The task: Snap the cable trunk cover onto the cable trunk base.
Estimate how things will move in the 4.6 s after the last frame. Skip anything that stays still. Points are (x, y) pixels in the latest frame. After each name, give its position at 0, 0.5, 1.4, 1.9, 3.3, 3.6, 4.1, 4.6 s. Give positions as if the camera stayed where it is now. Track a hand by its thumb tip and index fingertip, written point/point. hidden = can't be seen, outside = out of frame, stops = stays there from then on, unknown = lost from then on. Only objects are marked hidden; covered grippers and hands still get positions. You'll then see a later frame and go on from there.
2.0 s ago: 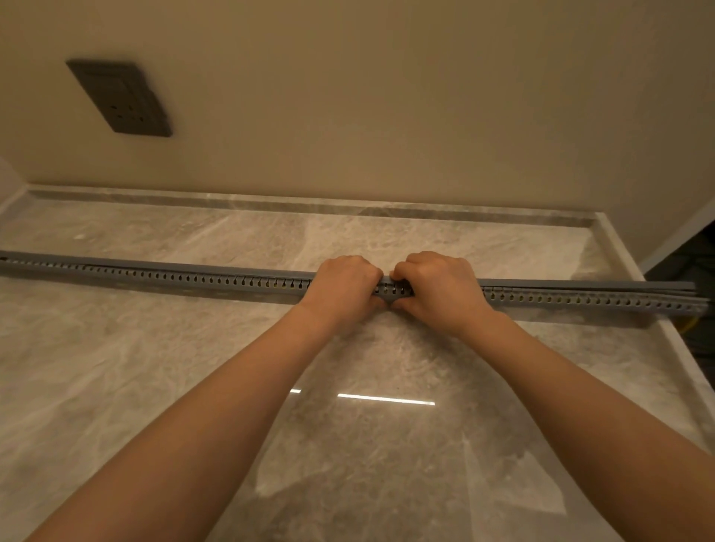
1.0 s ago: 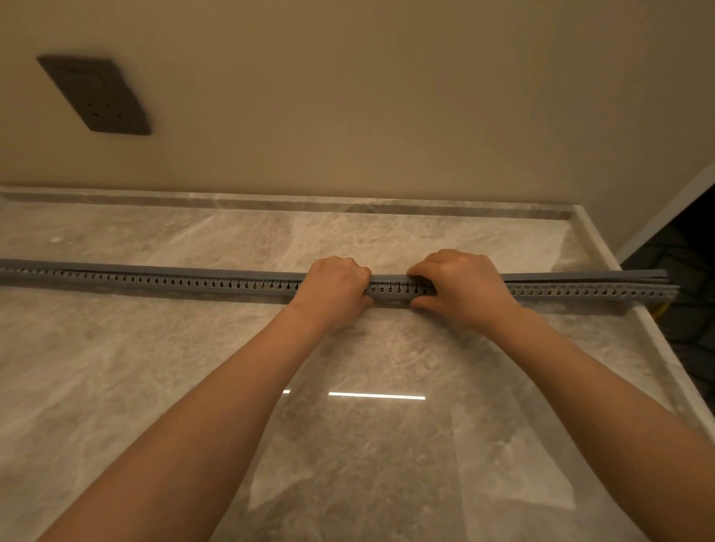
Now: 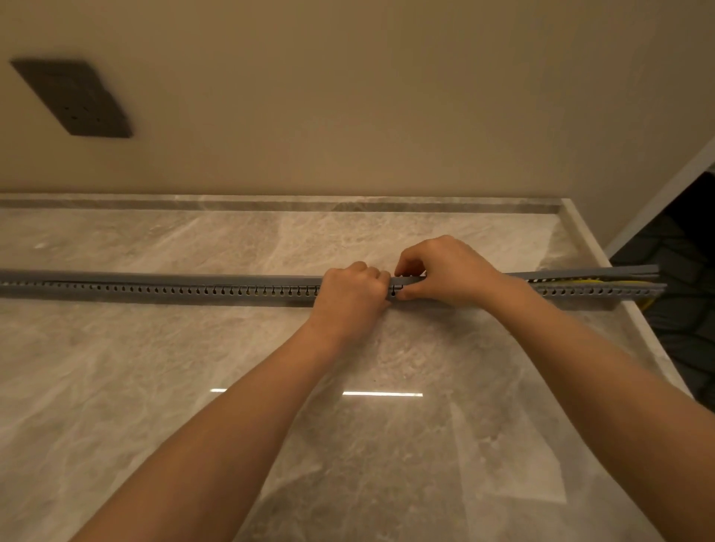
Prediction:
gray slotted cable trunk base: (274, 293) (271, 297) (260, 297) (238, 299) (248, 292) (247, 292) (249, 296) (251, 298)
gray cable trunk cover strip: (277, 280) (274, 283) (265, 283) (250, 284) (257, 280) (256, 280) (255, 284) (255, 286)
yellow cable bundle: (598, 283) (619, 285) (625, 287) (619, 283) (654, 318) stops
left hand: (372, 319)/(368, 306) (392, 285)/(388, 274) (391, 286)/(383, 284) (389, 294)/(385, 281) (409, 294)/(403, 282) (408, 294)/(403, 281) (407, 293)/(412, 279) (396, 292)/(393, 278)
right hand: (393, 291)/(395, 278) (394, 295)/(395, 284) (440, 297)/(415, 275) (425, 291)/(419, 285) (417, 297)/(402, 297) (421, 289)/(412, 281) stops

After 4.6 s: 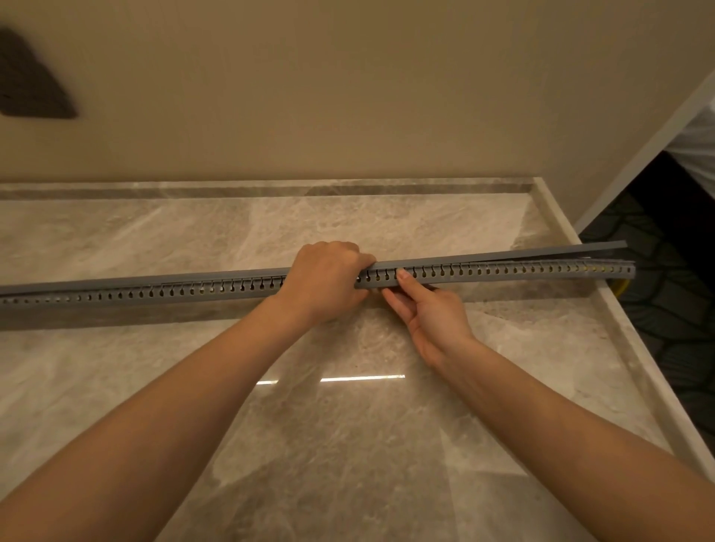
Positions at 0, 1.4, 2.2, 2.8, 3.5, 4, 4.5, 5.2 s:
gray slotted cable trunk base: (223, 289) (228, 287) (287, 288) (287, 292) (303, 289) (328, 280) (329, 286) (333, 286)
gray cable trunk cover strip: (227, 276) (232, 275) (287, 276) (289, 280) (302, 277) (327, 268) (332, 273) (333, 273)
yellow cable bundle: (621, 287) (627, 288) (637, 292) (631, 287) (642, 289) (644, 294) (645, 299) (650, 293)
left hand: (375, 277)/(371, 262) (374, 272)/(366, 265) (414, 298)/(416, 288) (427, 285)/(421, 281) (467, 274)/(458, 263) (487, 272)/(469, 261) (489, 280)/(480, 267) (489, 277)/(476, 266)
right hand: (398, 272)/(392, 269) (441, 275)/(445, 257) (476, 279)/(463, 263) (521, 284)/(513, 271) (514, 273)/(505, 261) (530, 287)/(519, 292) (520, 275)/(509, 270) (552, 300)/(548, 297)

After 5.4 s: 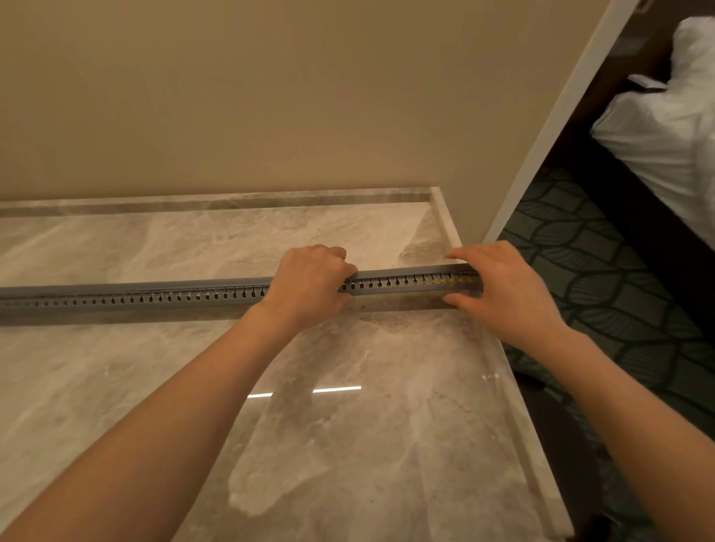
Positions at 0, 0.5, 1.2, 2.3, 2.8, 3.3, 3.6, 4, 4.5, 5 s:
gray slotted cable trunk base: (195, 297) (200, 297) (249, 296) (255, 297) (251, 300) (249, 298) (252, 300) (238, 300) (168, 302) (186, 263)
gray cable trunk cover strip: (195, 285) (200, 285) (250, 284) (255, 286) (252, 288) (250, 286) (253, 288) (238, 288) (171, 291) (185, 251)
yellow cable bundle: (458, 280) (452, 282) (463, 284) (496, 313) (498, 314) (497, 319) (498, 315) (496, 320) (501, 301) (479, 255)
left hand: (358, 284)/(353, 272) (357, 285)/(350, 274) (435, 276)/(430, 268) (433, 276)/(429, 273) (433, 277)/(430, 277) (395, 308)/(411, 296) (407, 289)/(419, 283) (411, 288)/(403, 273) (290, 303)/(294, 289) (279, 258)/(305, 238)
right hand: (447, 295)/(449, 254) (460, 280)/(453, 269) (468, 297)/(469, 270) (492, 287)/(489, 276) (492, 287)/(492, 281) (496, 290)/(495, 283) (494, 283)/(495, 282) (492, 280)/(489, 278) (362, 293)/(360, 275) (378, 261)/(365, 238)

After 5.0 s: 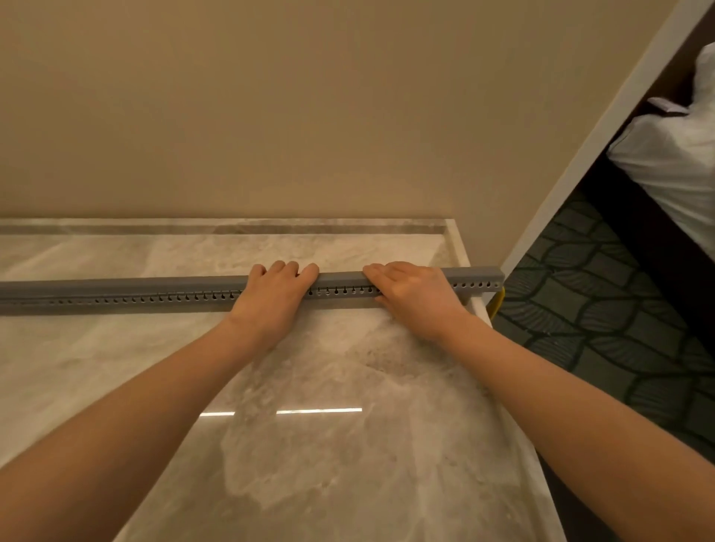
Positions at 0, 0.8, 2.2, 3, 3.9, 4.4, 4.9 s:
gray slotted cable trunk base: (184, 298) (208, 258) (190, 243) (217, 262) (223, 255) (224, 245) (246, 239)
gray cable trunk cover strip: (184, 285) (209, 246) (190, 230) (217, 248) (223, 241) (225, 232) (247, 226)
yellow cable bundle: (497, 302) (485, 271) outside outside outside outside (475, 236)
left hand: (283, 293)/(311, 272) (295, 237)/(319, 213) (35, 292)/(55, 242) outside outside outside (44, 228)/(42, 224)
right hand: (387, 299)/(375, 274) (378, 257)/(369, 226) (97, 263)/(101, 236) outside/(2, 225) outside (2, 223)/outside (43, 221)/(34, 218)

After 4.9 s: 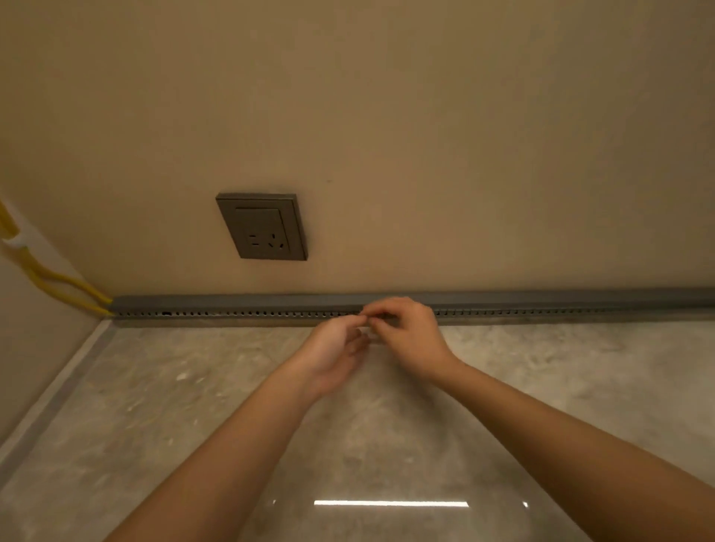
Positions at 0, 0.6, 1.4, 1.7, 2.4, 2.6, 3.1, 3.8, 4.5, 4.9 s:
gray slotted cable trunk base: (447, 314) (443, 314) (386, 309) (386, 309) (424, 311) (426, 311) (420, 316) (392, 305) stops
gray cable trunk cover strip: (447, 301) (443, 301) (385, 296) (385, 296) (425, 298) (428, 299) (422, 302) (389, 301) stops
left hand: (368, 324)/(379, 321) (442, 285)/(448, 310) (552, 301)/(522, 318) (651, 304)/(606, 328) (652, 287)/(630, 316) (635, 291)/(641, 315) (620, 283)/(609, 310) (605, 312)/(609, 336) (352, 369)/(329, 356) (175, 317)/(138, 283)
right hand: (372, 317)/(361, 314) (567, 241)/(513, 257) (619, 275)/(564, 312) outside/(681, 316) outside outside outside outside (423, 399)/(429, 336) (265, 383)/(251, 323)

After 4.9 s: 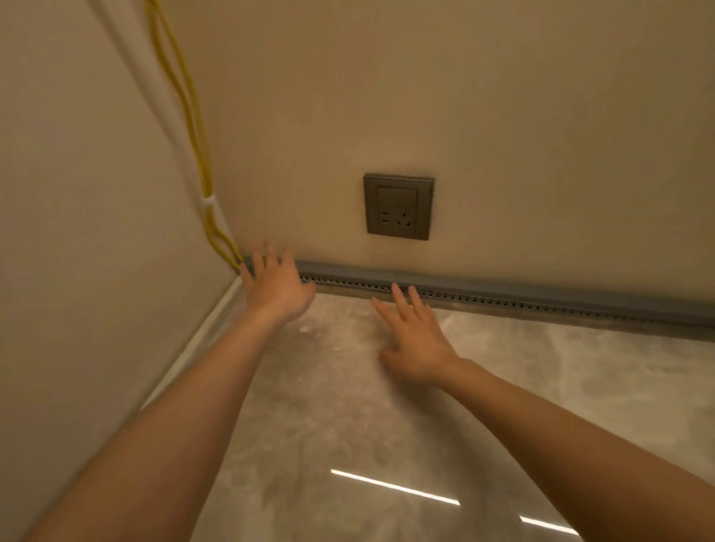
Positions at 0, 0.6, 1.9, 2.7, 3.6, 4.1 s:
yellow cable bundle: (207, 190) (208, 187) (111, 2) (195, 151) (118, 10) (165, 40)
left hand: (310, 277)/(283, 245) (252, 284)/(234, 235) (174, 107)/(162, 34) (189, 132)/(166, 46) (198, 144)/(165, 47) (207, 162)/(197, 89)
right hand: (380, 345)/(372, 291) (327, 325)/(329, 273) (191, 221)/(183, 156) (211, 187)/(190, 181) (172, 170)/(183, 175) (212, 167)/(219, 183)

